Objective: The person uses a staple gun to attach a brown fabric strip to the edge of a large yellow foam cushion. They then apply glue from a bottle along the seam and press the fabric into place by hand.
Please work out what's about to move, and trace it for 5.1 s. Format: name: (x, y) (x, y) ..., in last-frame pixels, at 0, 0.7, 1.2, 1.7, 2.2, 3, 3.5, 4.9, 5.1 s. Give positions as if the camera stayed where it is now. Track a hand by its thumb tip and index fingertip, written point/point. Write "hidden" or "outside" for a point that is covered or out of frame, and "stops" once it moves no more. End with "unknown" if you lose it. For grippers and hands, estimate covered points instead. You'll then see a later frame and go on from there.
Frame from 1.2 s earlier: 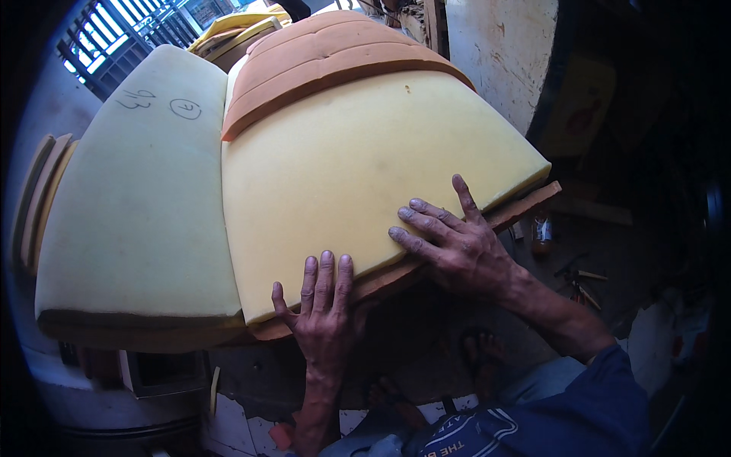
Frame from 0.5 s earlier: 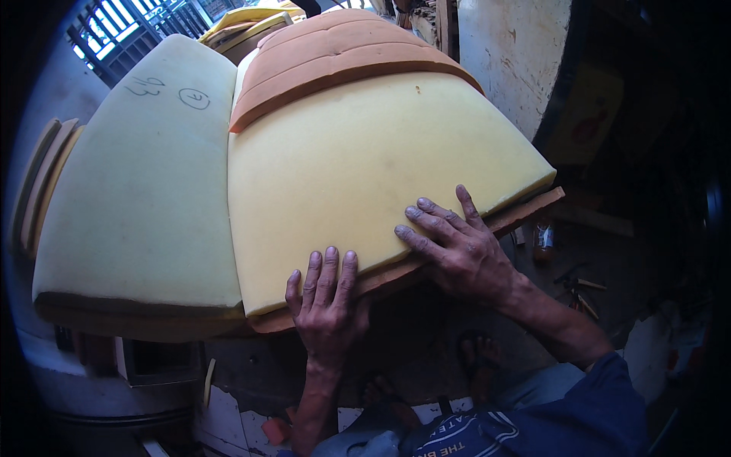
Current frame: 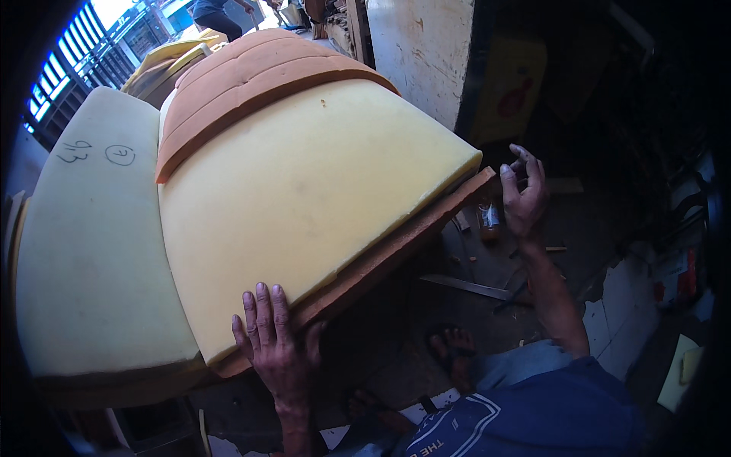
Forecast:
plastic bottle of amber glue: (489, 217) (461, 295) (394, 332) (392, 348) (379, 345) (384, 340) (388, 337) (352, 350) (350, 352)
left hand: (318, 320)/(276, 288) (431, 330)/(417, 309) (411, 335)/(396, 326) (404, 351)/(384, 339) (392, 342)/(381, 334) (399, 347)/(389, 338) (382, 364)/(369, 354) (365, 356)/(354, 348) (367, 362)/(356, 354)
right hand: (497, 182)/(507, 160) (454, 322)/(453, 299) (425, 328)/(420, 312) (398, 335)/(390, 319) (381, 353)/(348, 311) (331, 364)/(305, 316) (295, 398)/(260, 359) (326, 389)/(291, 355) (288, 398)/(256, 352)

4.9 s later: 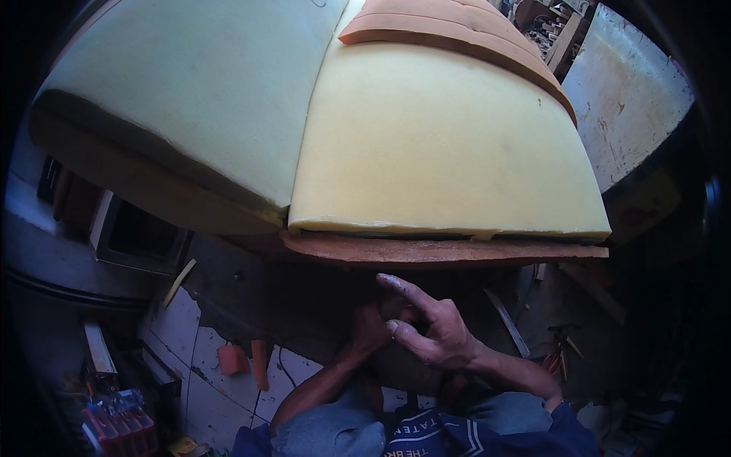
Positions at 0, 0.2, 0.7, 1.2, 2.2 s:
plastic bottle of amber glue: (394, 306) (392, 306) (386, 306) (404, 310) (413, 314)
left hand: (407, 319)/(398, 305) (403, 326)/(395, 312) (392, 325)/(384, 315) (417, 317)/(407, 298) (430, 325)/(421, 300)
right hand: (390, 327)/(384, 274) (335, 311)/(344, 247) (316, 319)/(295, 280) (432, 312)/(431, 284) (451, 323)/(454, 283)

